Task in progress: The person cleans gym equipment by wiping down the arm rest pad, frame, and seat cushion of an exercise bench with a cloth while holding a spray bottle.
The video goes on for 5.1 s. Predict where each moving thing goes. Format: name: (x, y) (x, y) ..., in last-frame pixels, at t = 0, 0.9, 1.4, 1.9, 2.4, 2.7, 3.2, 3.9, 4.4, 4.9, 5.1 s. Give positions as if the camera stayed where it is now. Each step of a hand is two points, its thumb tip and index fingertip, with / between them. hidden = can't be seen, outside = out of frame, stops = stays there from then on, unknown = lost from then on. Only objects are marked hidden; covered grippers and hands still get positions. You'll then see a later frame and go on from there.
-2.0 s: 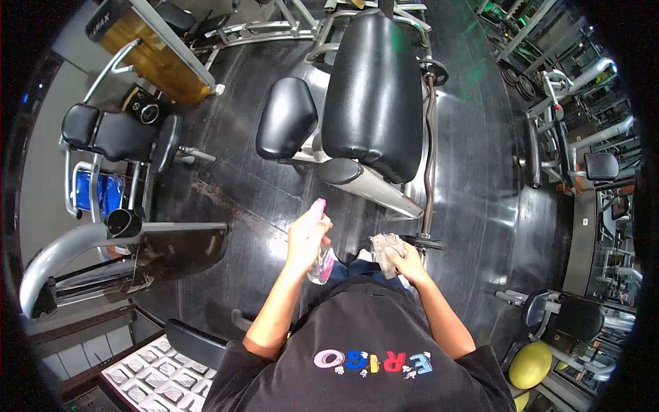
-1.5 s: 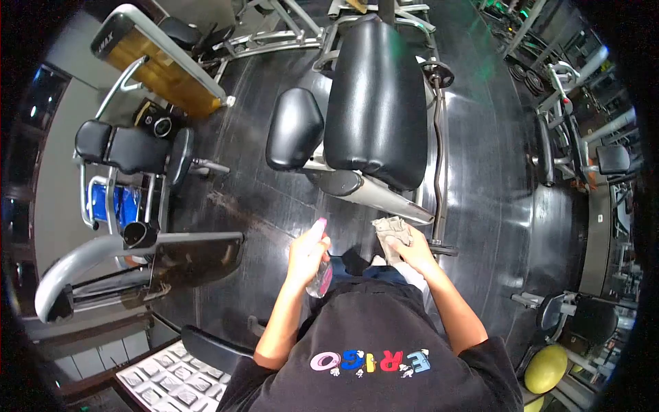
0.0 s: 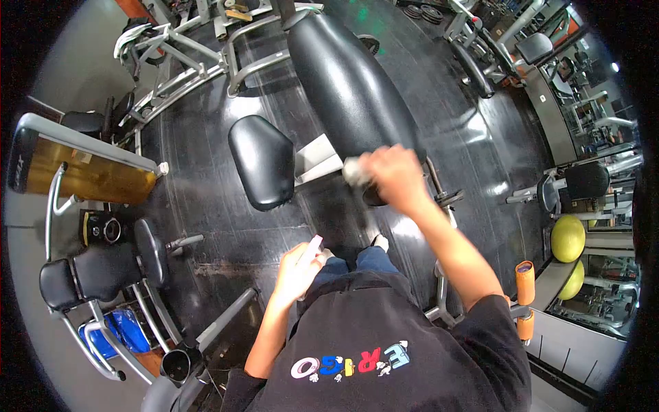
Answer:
clear spray bottle with pink nozzle: (307, 260) (324, 268) (378, 227) (386, 225) (379, 224) (367, 219) (358, 210) (352, 207) (350, 212) (357, 208) (359, 205)
crumpled beige cloth: (356, 172) (420, 171) (422, 184) (417, 175) (425, 182) (401, 190) (381, 213) (400, 206) (377, 212) (382, 210) (384, 209)
left hand: (321, 260)/(321, 248) (331, 259)/(331, 240) (383, 214)/(380, 189) (386, 208)/(381, 192) (381, 206)/(378, 183) (376, 216)/(379, 198) (369, 216)/(368, 209) (363, 215)/(364, 207) (360, 207)/(364, 195) (368, 208)/(373, 199) (369, 210)/(372, 202)
right hand: (379, 171)/(367, 161) (424, 182)/(428, 166) (416, 195)/(424, 182) (420, 192)/(424, 173) (426, 183)/(430, 179) (404, 200)/(416, 185) (381, 214)/(397, 205) (391, 208)/(408, 202) (375, 220)/(386, 206) (377, 215)/(400, 205) (380, 208)/(390, 204)

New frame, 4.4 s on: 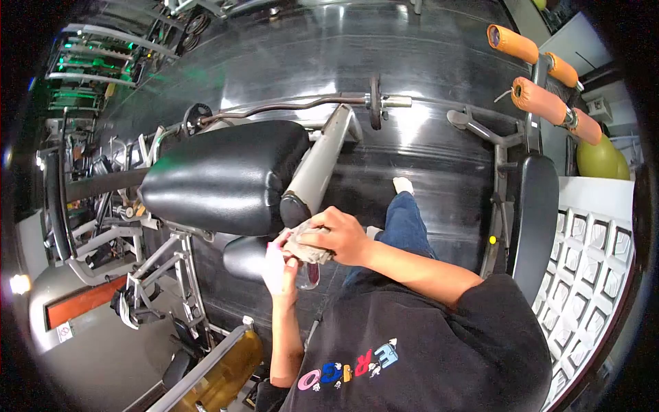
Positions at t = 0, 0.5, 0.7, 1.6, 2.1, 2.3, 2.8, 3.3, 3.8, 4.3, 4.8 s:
clear spray bottle with pink nozzle: (295, 270) (301, 254) (301, 249) (342, 243) (361, 206) (370, 210) (373, 219) (386, 213) (391, 180) (387, 166) (389, 192)
crumpled beige cloth: (307, 245) (324, 217) (331, 204) (342, 173) (384, 161) (387, 159) (425, 187) (434, 196) (434, 176) (420, 156) (345, 148)
left hand: (294, 260)/(290, 244) (307, 242)/(303, 230) (310, 241)/(306, 232) (351, 232)/(348, 232) (358, 189)/(362, 193) (368, 194)/(370, 198) (374, 204)/(372, 209) (387, 198)/(385, 203) (394, 167)/(392, 171) (388, 153)/(386, 158) (389, 181)/(387, 186)
right hand: (318, 245)/(303, 236) (329, 221)/(327, 195) (326, 211)/(331, 193) (346, 177)/(346, 159) (385, 163)/(383, 153) (389, 161)/(388, 149) (427, 188)/(423, 180) (439, 197)/(431, 189) (439, 177)/(432, 171) (421, 156)/(415, 148) (347, 147)/(337, 139)

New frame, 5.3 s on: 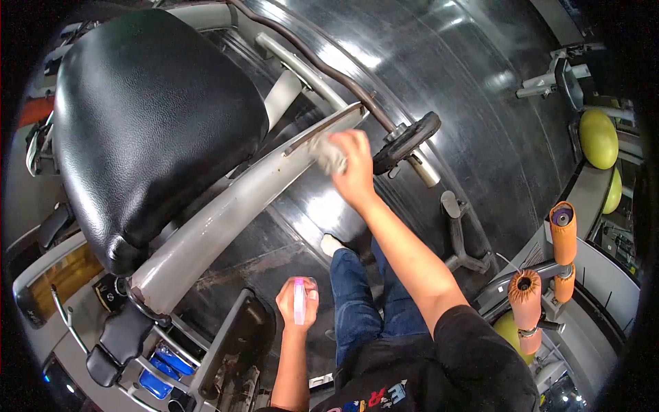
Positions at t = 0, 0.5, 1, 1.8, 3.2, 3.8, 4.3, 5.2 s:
clear spray bottle with pink nozzle: (301, 300) (309, 306) (316, 318) (296, 334) (306, 279) (222, 297) stops
crumpled beige cloth: (327, 154) (302, 191) (277, 224) (326, 162) (360, 244) (342, 150) (340, 150) (300, 269)
left hand: (315, 290)/(310, 287) (322, 297)/(318, 294) (329, 309)/(323, 304) (308, 326)/(302, 321) (325, 269)/(315, 263) (214, 314)/(206, 291) (216, 318)/(204, 298) (214, 310)/(208, 288)
right hand: (334, 158)/(333, 136) (310, 195)/(311, 166) (286, 209)/(293, 190) (317, 160)/(323, 144) (360, 241)/(364, 228) (328, 151)/(340, 145) (327, 151)/(339, 142) (296, 266)/(295, 251)

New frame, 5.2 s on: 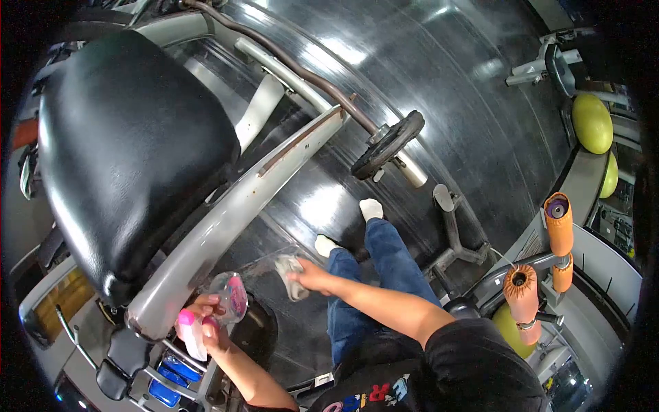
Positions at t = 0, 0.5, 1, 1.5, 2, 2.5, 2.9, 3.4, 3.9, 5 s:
clear spray bottle with pink nozzle: (212, 314) (305, 376) outside outside (224, 406) (168, 370) (128, 344) (108, 326) (84, 303) (82, 252)
crumpled beige cloth: (291, 277) (389, 233) (363, 282) (305, 328) (165, 372) (145, 330) (135, 323) (130, 305) (98, 268) (115, 274)
left hand: (207, 329)/(200, 308) (320, 367)/(312, 368) outside outside/(255, 411) (225, 402)/(220, 401) (174, 370)/(166, 365) (131, 346)/(129, 340) (110, 326)/(110, 323) (86, 304)/(86, 301) (84, 257)/(86, 255)
right hand: (287, 274)/(285, 258) (386, 234)/(381, 222) (364, 286)/(354, 265) (305, 331)/(286, 312) (184, 371)/(148, 365) (148, 326)/(137, 326) (142, 327)/(129, 316) (127, 307)/(125, 290) (87, 258)/(99, 257) (113, 280)/(116, 267)

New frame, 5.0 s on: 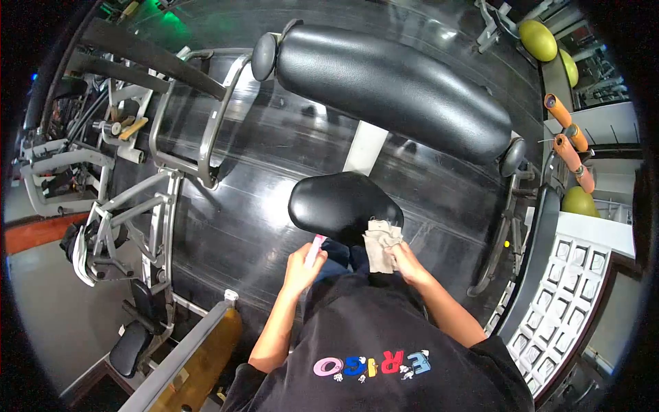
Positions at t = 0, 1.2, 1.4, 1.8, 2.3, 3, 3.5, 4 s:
clear spray bottle with pink nozzle: (313, 252) (281, 232) (283, 235) (291, 231) (286, 250) (282, 251) (277, 254) (276, 255)
crumpled beige cloth: (382, 245) (331, 252) (326, 248) (329, 233) (303, 222) (290, 222) (288, 231) (278, 222)
left hand: (325, 253)/(320, 254) (287, 234)/(284, 234) (290, 235)/(286, 237) (297, 231)/(293, 232) (292, 251)/(287, 251) (287, 251)/(285, 250) (283, 255)/(281, 253) (282, 255)/(280, 253)
right hand: (386, 249)/(377, 240) (327, 256)/(325, 246) (323, 253)/(321, 243) (325, 236)/(326, 226) (313, 225)/(302, 216) (300, 226)/(291, 221) (294, 232)/(291, 230) (285, 213)/(283, 212)

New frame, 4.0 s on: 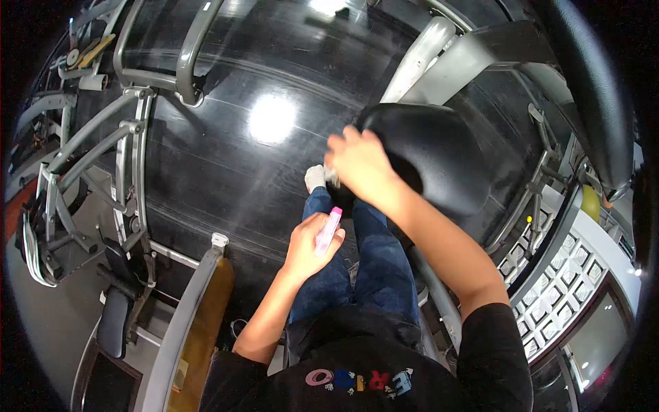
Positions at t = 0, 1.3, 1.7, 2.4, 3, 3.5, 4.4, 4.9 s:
clear spray bottle with pink nozzle: (327, 231) (331, 232) (341, 235) (345, 237) (335, 228) (388, 219) (379, 235) (353, 256)
crumpled beige cloth: (332, 170) (358, 136) (354, 149) (368, 157) (386, 243) (364, 251) (425, 172) (401, 170)
left hand: (339, 233)/(333, 228) (346, 234)/(341, 229) (356, 237)/(351, 232) (360, 239)/(355, 233) (351, 230)/(347, 226) (400, 224)/(394, 221) (388, 237)/(385, 232) (364, 259)/(361, 251)
right hand: (346, 155)/(342, 154) (377, 136)/(362, 133) (366, 148)/(357, 144) (377, 151)/(371, 147) (392, 244)/(386, 238) (372, 260)/(366, 243) (421, 193)/(434, 171) (400, 189)/(402, 168)

